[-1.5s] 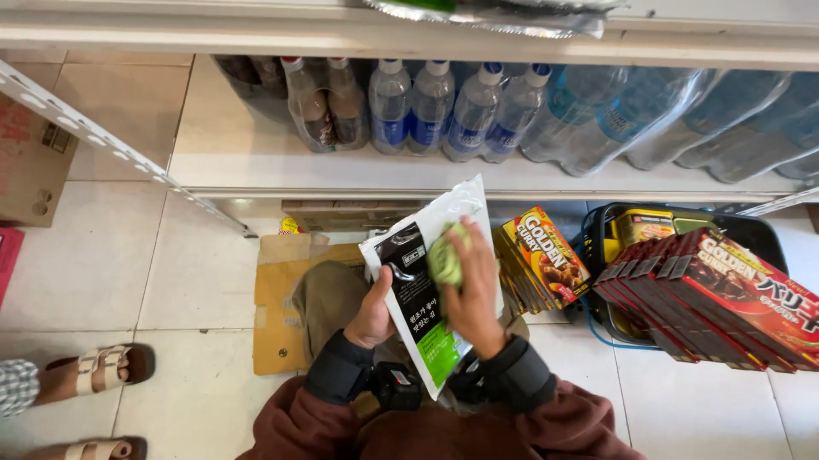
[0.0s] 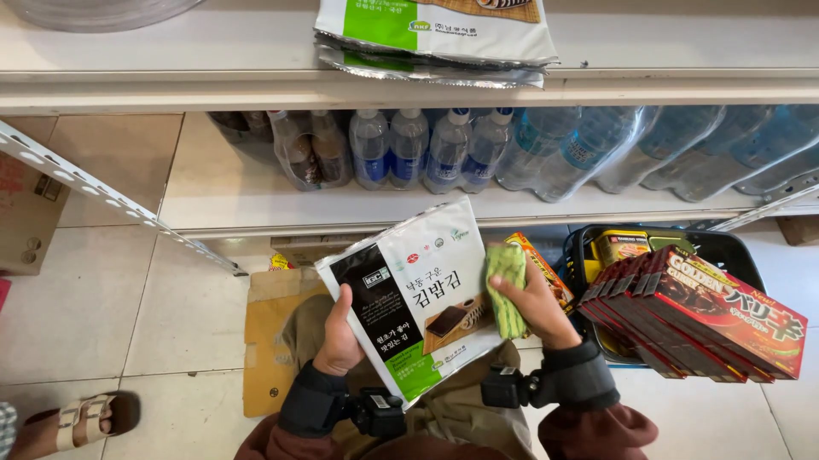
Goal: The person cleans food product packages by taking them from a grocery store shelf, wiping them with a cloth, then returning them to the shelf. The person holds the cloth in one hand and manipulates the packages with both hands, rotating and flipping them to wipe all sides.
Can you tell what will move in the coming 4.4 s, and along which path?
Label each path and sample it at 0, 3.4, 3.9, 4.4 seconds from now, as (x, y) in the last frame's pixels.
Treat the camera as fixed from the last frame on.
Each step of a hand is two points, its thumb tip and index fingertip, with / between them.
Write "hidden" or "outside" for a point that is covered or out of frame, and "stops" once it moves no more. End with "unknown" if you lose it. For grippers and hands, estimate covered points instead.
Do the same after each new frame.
green cleaning cloth: (507, 284) (440, 305) (463, 329) (612, 324)
white, black and green seaweed packet: (412, 299) hidden (417, 256) (499, 272)
right hand: (498, 271)/(496, 250) (431, 301)/(440, 263) (450, 353)/(454, 306) (555, 335)/(581, 288)

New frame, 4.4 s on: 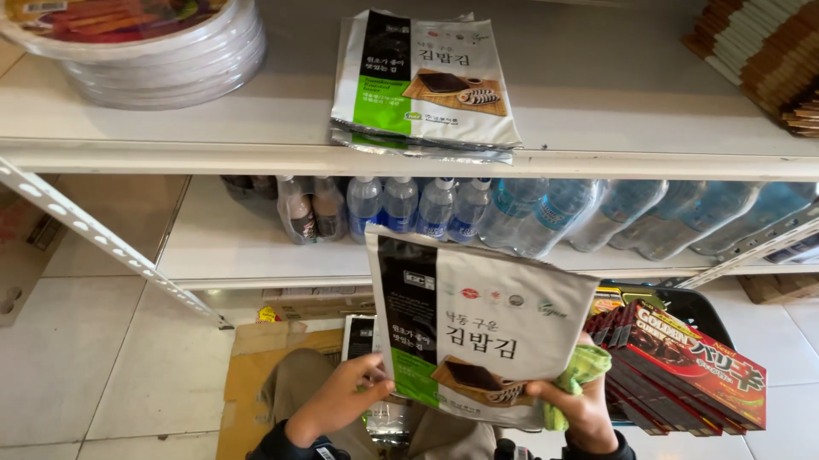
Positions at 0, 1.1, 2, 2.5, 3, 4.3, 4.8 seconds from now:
green cleaning cloth: (578, 377) (581, 301) (564, 127) (504, 267) (411, 372) (413, 363) (428, 339)
white, black and green seaweed packet: (476, 327) (482, 163) (434, 76) (438, 107) stops
left hand: (390, 381)/(393, 357) (353, 305)/(347, 301) (350, 131)/(336, 135) (337, 247)/(333, 262) (339, 369)/(340, 373) (356, 394)/(351, 366) (351, 396)/(358, 372)
right hand: (528, 389)/(550, 342) (531, 304)/(579, 255) (530, 120)/(576, 91) (498, 262)/(515, 227) (411, 369)/(412, 346) (415, 359)/(408, 350) (423, 340)/(428, 313)

